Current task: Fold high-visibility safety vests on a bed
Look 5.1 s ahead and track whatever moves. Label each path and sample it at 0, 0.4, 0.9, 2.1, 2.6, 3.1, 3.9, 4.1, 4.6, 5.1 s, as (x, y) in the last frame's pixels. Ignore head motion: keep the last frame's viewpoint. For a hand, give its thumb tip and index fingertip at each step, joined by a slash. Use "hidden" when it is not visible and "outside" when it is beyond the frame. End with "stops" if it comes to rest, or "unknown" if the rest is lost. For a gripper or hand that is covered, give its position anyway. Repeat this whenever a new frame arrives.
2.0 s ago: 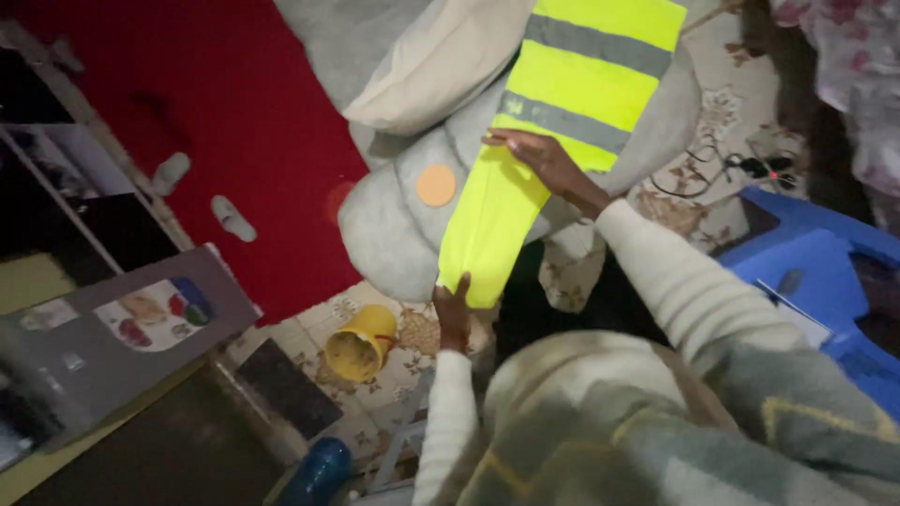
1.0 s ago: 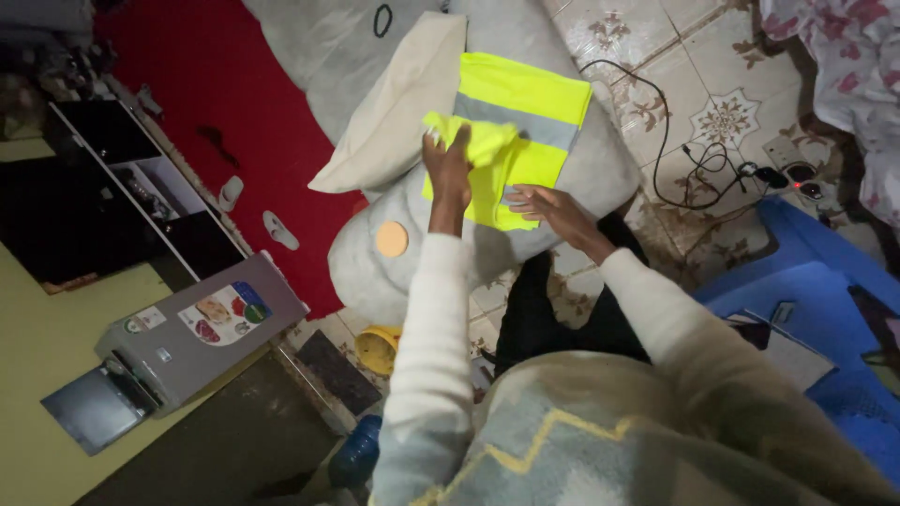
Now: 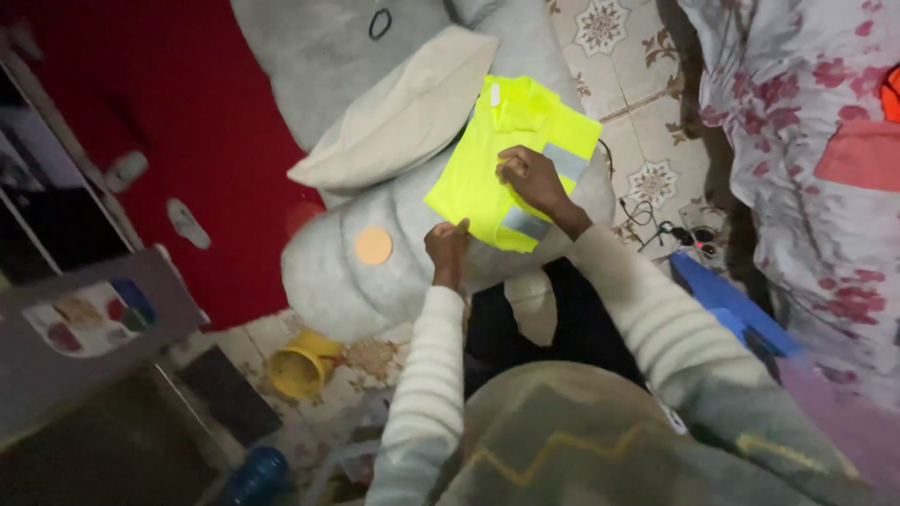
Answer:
yellow safety vest: (506, 163) (504, 173) (504, 178) (509, 196) (517, 219) (504, 238) (493, 236) (493, 229) (511, 252) (510, 258)
left hand: (469, 218)/(460, 228) (474, 238)/(463, 250) (472, 240)/(467, 251) (450, 223)/(435, 226) (460, 250)/(449, 247) (431, 240)/(412, 239) (489, 297)/(475, 296) (493, 289)/(484, 295) (496, 315)/(488, 317) (467, 310)/(445, 308)
right hand: (499, 172)/(493, 156) (493, 146)/(487, 139) (520, 136)/(518, 131) (527, 262)/(532, 253) (539, 285)/(544, 281) (491, 320)/(494, 310) (563, 235)/(584, 214) (568, 230)/(580, 226) (584, 257)/(592, 252) (581, 256)/(590, 227)

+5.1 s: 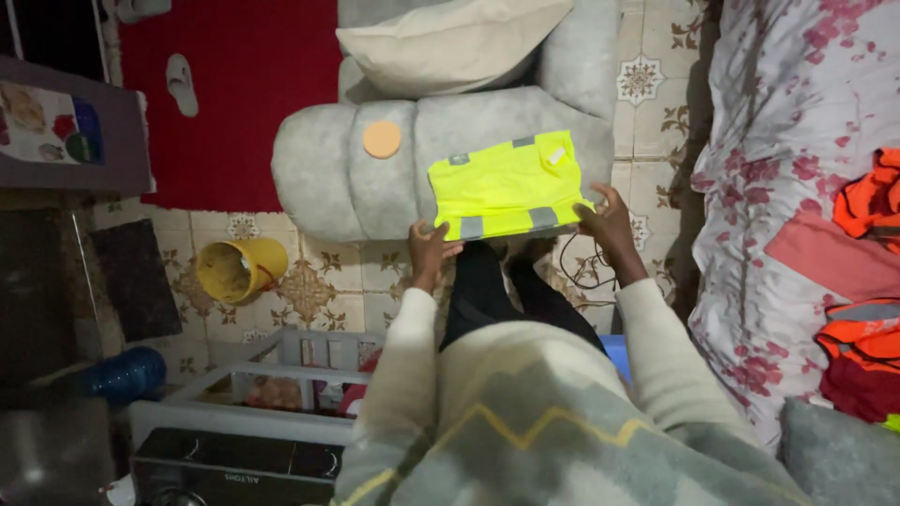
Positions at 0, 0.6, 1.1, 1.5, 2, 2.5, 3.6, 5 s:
yellow safety vest: (508, 187) (492, 167) (505, 167) (513, 166) (513, 198) (503, 188) (526, 164) (509, 165)
left hand: (448, 219)/(423, 218) (413, 163)/(420, 171) (486, 195)/(487, 165) (450, 176)/(427, 147) (501, 189)/(494, 158) (498, 185)/(485, 180) (498, 168)/(499, 152) (484, 173)/(481, 129)
right hand: (575, 203)/(591, 187) (555, 131)/(568, 124) (512, 183)/(513, 151) (573, 175)/(590, 149) (501, 220)/(504, 230) (497, 196)/(500, 205) (517, 194)/(527, 194) (507, 199)/(536, 178)

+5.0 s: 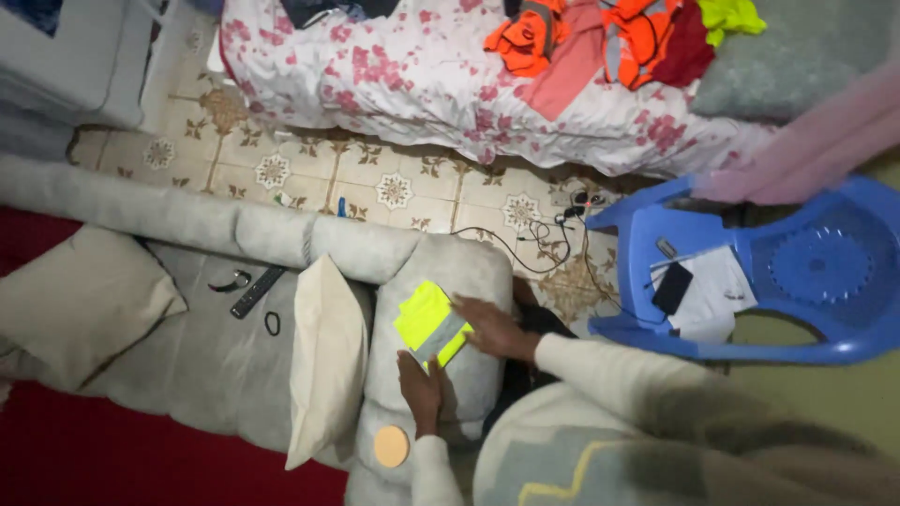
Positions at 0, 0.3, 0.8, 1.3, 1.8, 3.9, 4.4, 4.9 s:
yellow safety vest: (433, 325) (430, 325) (424, 323) (432, 334) (460, 319) (447, 23) stops
orange safety vest: (527, 38) (527, 38) (527, 38) (527, 38) (527, 38) outside (511, 149) (435, 302)
left hand: (435, 349)/(396, 343) (411, 353)/(401, 364) (419, 324)/(399, 345) (428, 335)/(416, 357) (451, 324)/(440, 308) unknown
right hand: (463, 333)/(449, 304) (556, 308)/(562, 310) (579, 335)/(596, 332) (489, 318)/(487, 311) (474, 300)/(460, 306) (569, 43)/(584, 37) (494, 194)/(493, 188) (469, 329)/(459, 326)

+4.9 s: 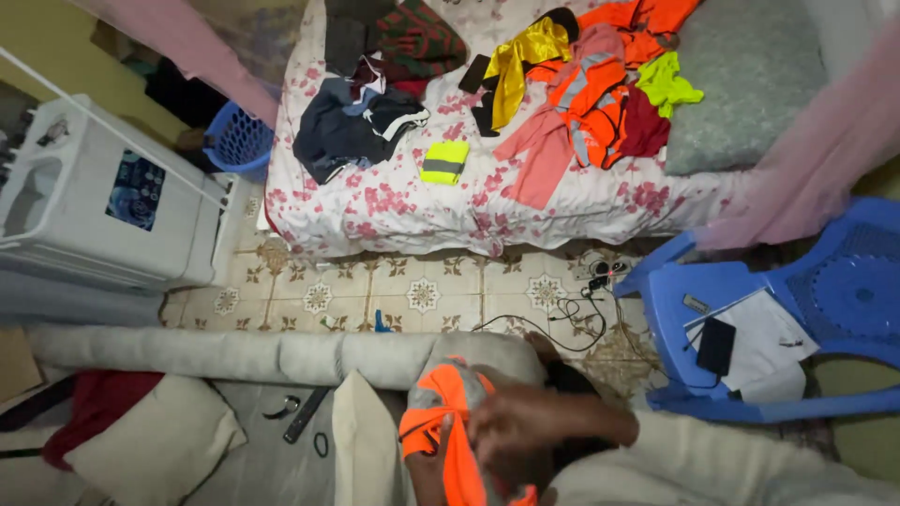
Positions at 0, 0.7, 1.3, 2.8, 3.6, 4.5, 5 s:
orange safety vest: (453, 429) outside outside outside outside outside outside
right hand: (488, 452)/(479, 449) (480, 337)/(477, 319) (484, 298)/(452, 292) outside outside outside (397, 443)/(415, 443)

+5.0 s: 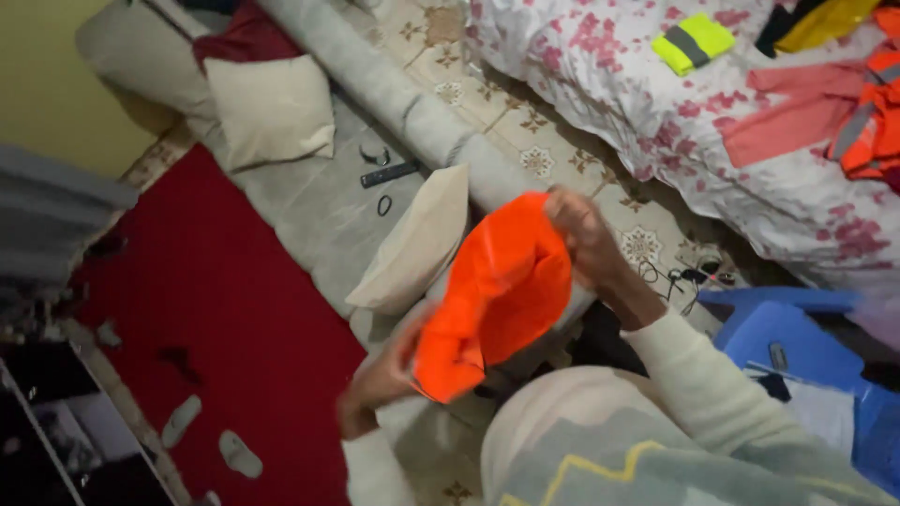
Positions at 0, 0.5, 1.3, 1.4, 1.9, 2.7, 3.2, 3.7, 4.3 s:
orange safety vest: (495, 292) (501, 297) (505, 293) (512, 283) (507, 286) (493, 311) (505, 336) (439, 339) (460, 281)
left hand: (445, 385)/(435, 304) (506, 306)/(494, 259) (466, 310)/(466, 298) (465, 316)/(462, 310) (482, 323)/(461, 325) (437, 279)/(459, 272) (445, 323)/(448, 334) (379, 383)/(395, 376) (362, 309)/(318, 262)
right hand: (540, 210)/(551, 223) (518, 239)/(527, 248) (523, 241)/(526, 235) (542, 228)/(543, 217) (538, 230)/(555, 232) (462, 337)/(458, 331) (496, 325)/(474, 271) (498, 337)/(469, 279) (507, 133)/(491, 121)

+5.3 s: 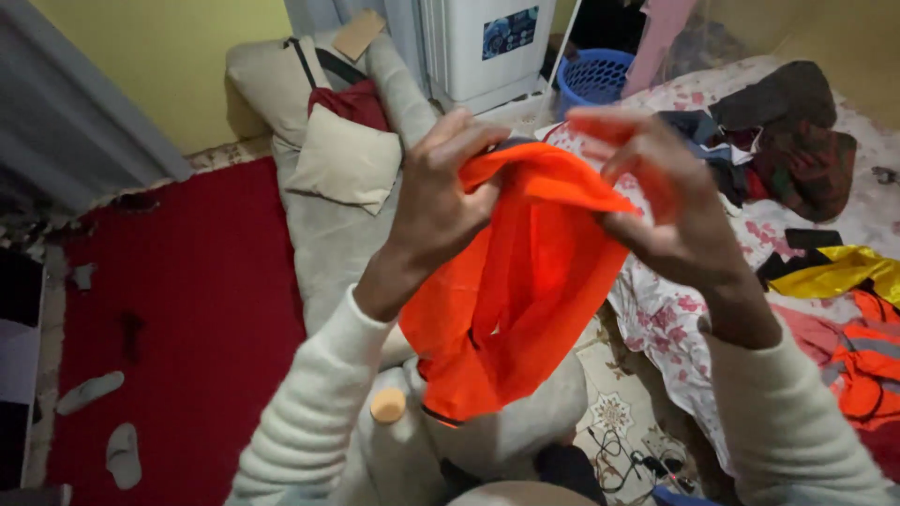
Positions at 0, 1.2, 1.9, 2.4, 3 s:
orange safety vest: (513, 274) (586, 126) (532, 159) (546, 201) (604, 175)
left hand: (488, 172)/(508, 139) (405, 51)/(425, 34) (291, 157)/(306, 136) (273, 178)/(287, 126) (349, 72)/(360, 73)
right hand: (591, 211)/(597, 189) (706, 34)/(701, 4) (731, 53)/(722, 32) (803, 37)/(773, 42) (818, 83)/(778, 80)

